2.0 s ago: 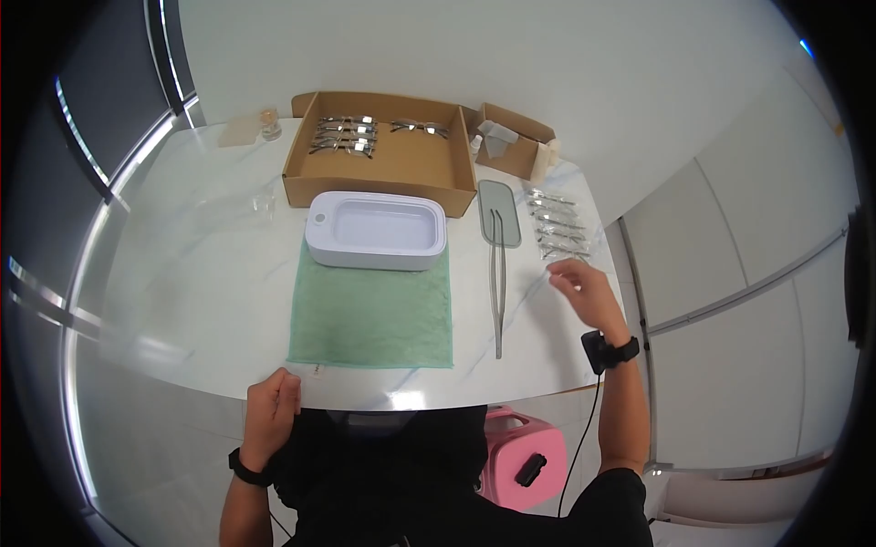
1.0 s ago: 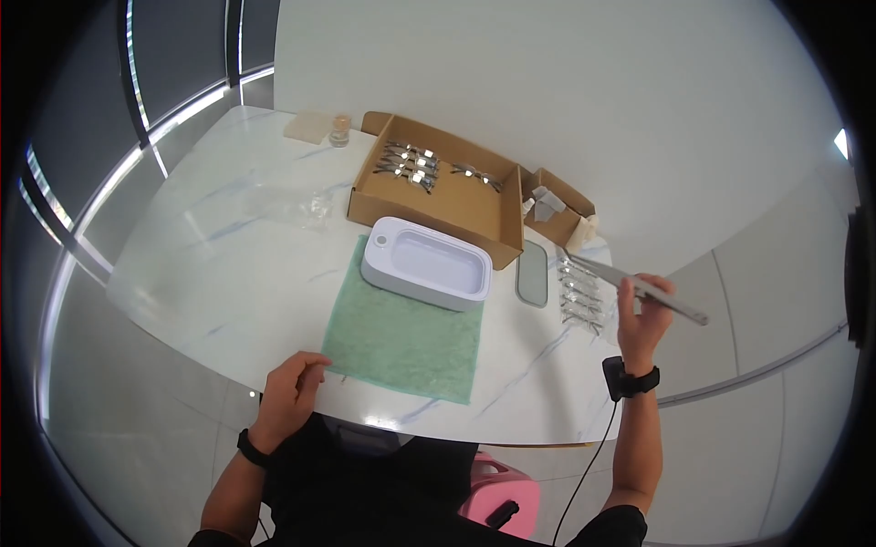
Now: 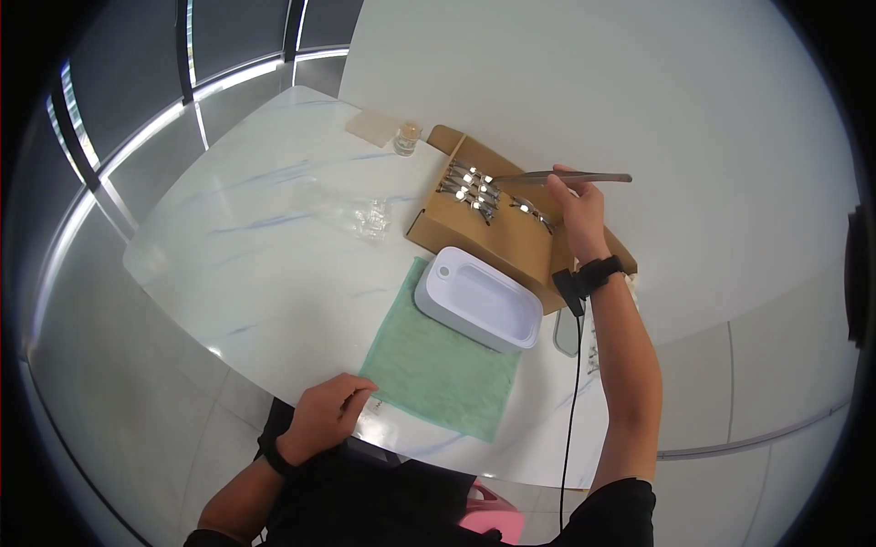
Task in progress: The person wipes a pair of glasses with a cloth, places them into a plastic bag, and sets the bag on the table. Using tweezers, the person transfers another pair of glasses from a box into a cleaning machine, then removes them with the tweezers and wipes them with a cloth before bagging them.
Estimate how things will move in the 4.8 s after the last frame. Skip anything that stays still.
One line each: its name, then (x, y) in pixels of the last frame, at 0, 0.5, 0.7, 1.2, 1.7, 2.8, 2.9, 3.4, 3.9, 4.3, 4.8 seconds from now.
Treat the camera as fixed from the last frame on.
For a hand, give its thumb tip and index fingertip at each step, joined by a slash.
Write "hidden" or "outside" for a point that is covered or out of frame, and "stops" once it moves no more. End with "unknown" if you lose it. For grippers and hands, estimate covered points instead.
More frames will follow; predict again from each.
long metal tweezers: (564, 176) (542, 177) (534, 177) (550, 179) (537, 182) (639, 257) (635, 292) (609, 356) (589, 362) (582, 365) (573, 360)
glasses with black arms: (467, 201) (467, 198) (465, 201) (463, 210) (462, 211) (523, 243) (520, 287) (516, 325) (518, 325) (514, 321) (511, 320)
left hand: (365, 396)/(369, 389) (367, 396)/(370, 390) (366, 395)/(370, 391) (367, 393)/(370, 390) (365, 395)/(369, 389) (368, 395)/(371, 386) (375, 395)/(379, 384) (431, 361)/(444, 330) (428, 308)/(445, 279) (431, 303)/(444, 276) (433, 302)/(440, 273)
right hand: (552, 178)/(555, 171) (533, 179)/(534, 173) (529, 178)/(528, 174) (536, 184)/(541, 176) (533, 182)/(533, 176) (627, 258)/(632, 245) (614, 295)/(622, 281) (581, 360)/(597, 340) (570, 367)/(585, 349) (562, 369)/(577, 352) (562, 370)/(578, 352)

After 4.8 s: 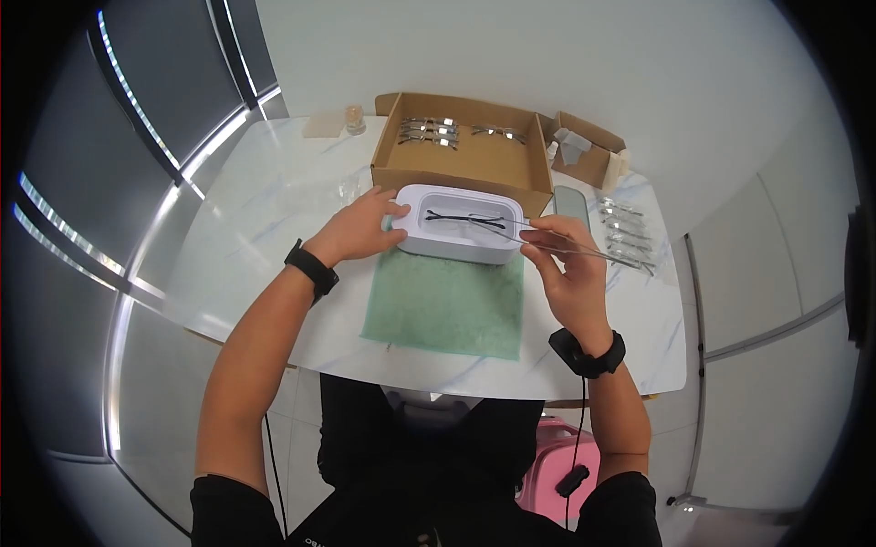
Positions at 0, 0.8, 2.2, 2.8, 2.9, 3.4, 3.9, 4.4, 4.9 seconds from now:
long metal tweezers: (534, 235) (541, 245) (548, 202) (562, 195) (565, 196) (568, 196) stops
glasses with black arms: (465, 222) (449, 226) (451, 214) (463, 196) (466, 192) (469, 188) (476, 187) (479, 184) (474, 189)
left hand: (400, 236)/(403, 211) (401, 253)/(401, 215) (352, 342)/(356, 333) (352, 334)/(357, 325) (353, 334)/(358, 325) (357, 336)/(360, 328) (359, 336)/(363, 328) (349, 327)/(356, 318) (358, 329)/(365, 318)
right hand: (527, 250)/(533, 224) (530, 260)/(529, 230) (539, 211)/(545, 195) (578, 200)/(580, 189) (583, 199)/(582, 187) (585, 199)/(583, 189) (591, 201)/(587, 191) stops

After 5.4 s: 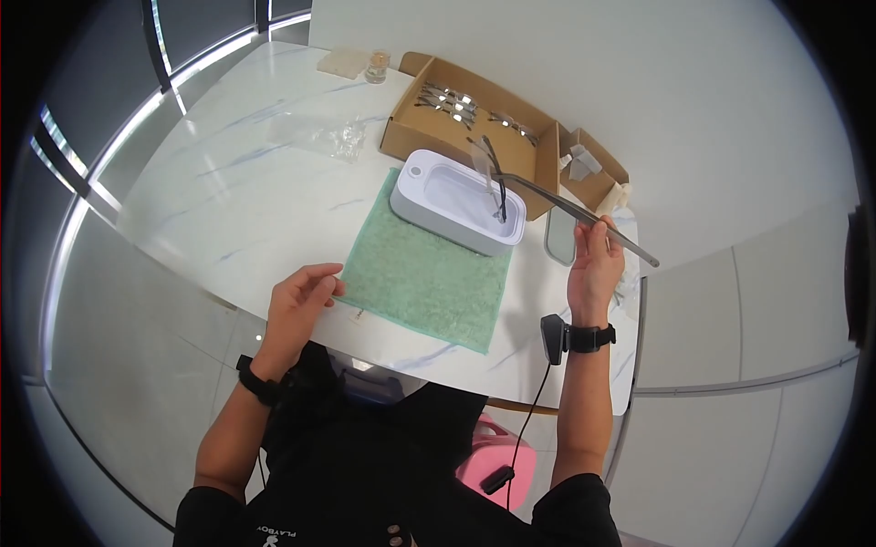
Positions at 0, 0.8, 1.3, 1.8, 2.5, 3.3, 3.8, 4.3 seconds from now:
long metal tweezers: (582, 215) (578, 212) (581, 212) (550, 267) (612, 292) (548, 284) stops
glasses with black arms: (493, 176) (498, 179) (492, 178) (434, 262) (443, 291) (443, 292) (433, 288) (434, 286)
left hand: (331, 282)/(342, 274) (311, 272)/(324, 262) (311, 273)/(323, 262) (343, 274)/(358, 265) (415, 291)/(424, 274) (412, 301)/(420, 286) (403, 281)/(409, 268) (399, 281)/(406, 269)
right hand: (602, 225)/(600, 214) (602, 226)/(597, 215) (602, 223)/(599, 213) (541, 272)/(550, 258) (598, 290)/(614, 285) (551, 308)/(552, 298) (578, 294)/(574, 284) (615, 181)/(617, 176)

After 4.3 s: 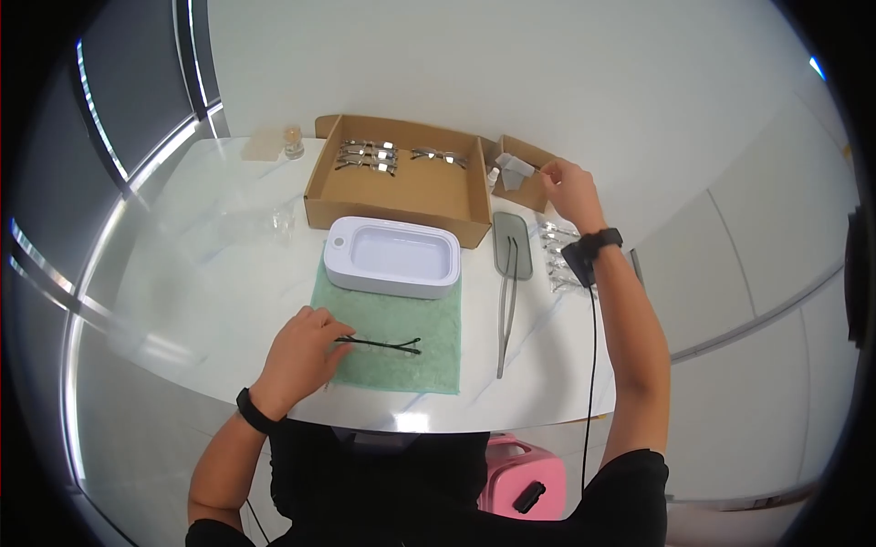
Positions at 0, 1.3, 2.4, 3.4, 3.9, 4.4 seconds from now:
glasses with black arms: (378, 346) (375, 344) (371, 372) (383, 377) (368, 372) (364, 363)
grey cleaning cloth: (515, 170) (479, 373) (398, 370) (380, 392) (380, 377) (423, 367)
left hand: (344, 349)/(347, 337) (331, 353)/(337, 335) (334, 366)/(338, 360) (360, 375)/(354, 369) (346, 374)/(340, 369) (310, 372)/(305, 369)
right hand: (544, 180)/(546, 173) (511, 368)/(494, 354) (408, 369)/(397, 355) (385, 388)/(384, 372) (382, 382)/(381, 366) (430, 375)/(436, 353)

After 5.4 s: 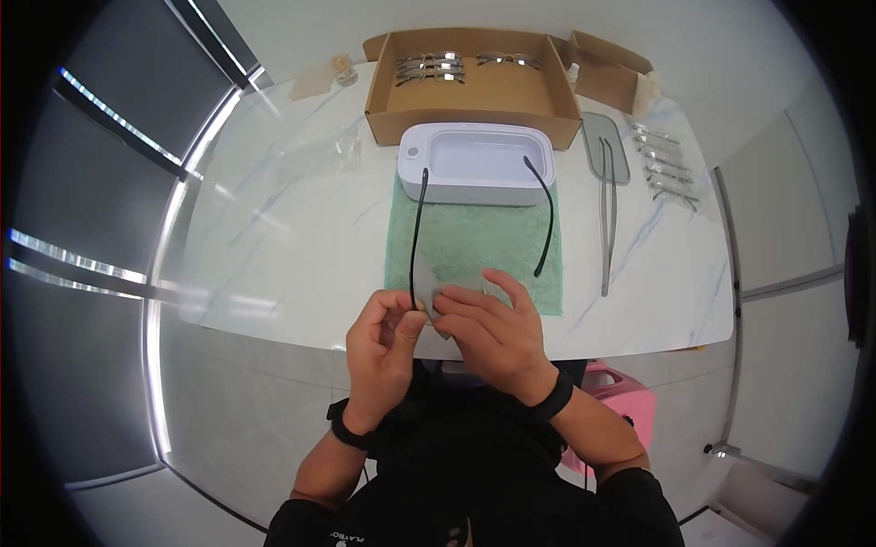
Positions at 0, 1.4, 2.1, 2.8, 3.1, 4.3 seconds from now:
glasses with black arms: (472, 284) (457, 298) (454, 285) (467, 266) (486, 266) (499, 268)
grey cleaning cloth: (430, 293) (497, 278) (534, 277) (475, 292) (452, 286) (454, 275)
left hand: (419, 313)/(414, 306) (393, 316)/(388, 312) (391, 318)/(384, 315) (422, 315)/(413, 310) (431, 313)/(431, 308) (421, 319)/(430, 318)
right hand: (456, 326)/(447, 318) (500, 310)/(489, 311) (587, 289)/(578, 276) (512, 279)/(480, 261) (468, 286)/(453, 259) (455, 288)/(457, 246)

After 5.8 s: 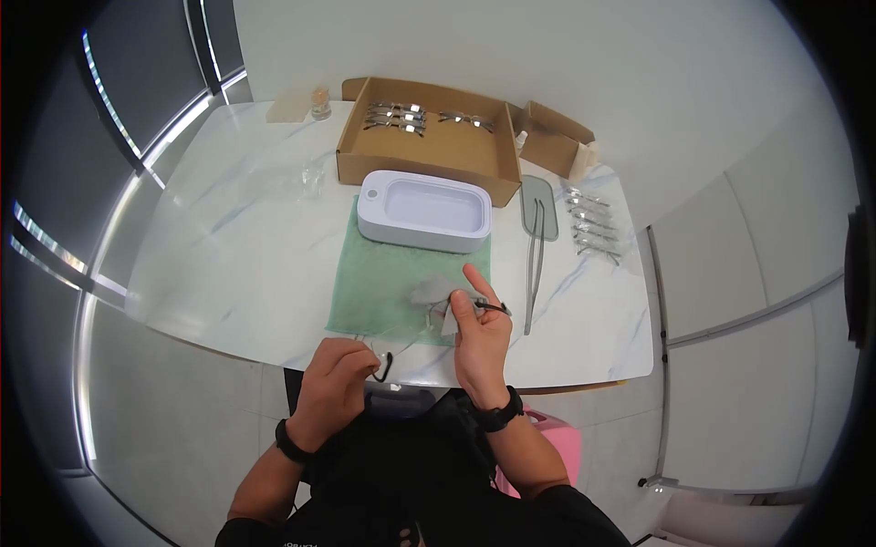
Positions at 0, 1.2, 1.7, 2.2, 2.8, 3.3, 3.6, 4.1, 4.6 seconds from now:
glasses with black arms: (431, 323) (358, 294) (360, 280) (370, 277) (384, 290) (388, 308) (400, 314) (416, 328) (414, 329)
grey cleaning cloth: (443, 299) (572, 134) (549, 128) stops
beige cleaning cloth: (584, 161) (584, 161) (584, 160) (584, 159) (567, 205) (399, 330) (441, 315) (378, 336) (377, 344)
left hand: (365, 367)/(372, 364) (314, 344)/(311, 344) (317, 328)/(315, 327) (327, 324)/(322, 326) (339, 333)/(338, 331) (346, 353)/(345, 350) (358, 352)/(356, 350) (374, 363)/(374, 359) (381, 369)/(378, 361)
right hand: (455, 293)/(461, 271) (593, 112)/(586, 107) (568, 109)/(568, 97) (578, 145)/(583, 137) (615, 195)/(600, 188) (441, 304)/(425, 295) (483, 322)/(478, 307) (393, 381)/(388, 357) (393, 377)/(384, 351)

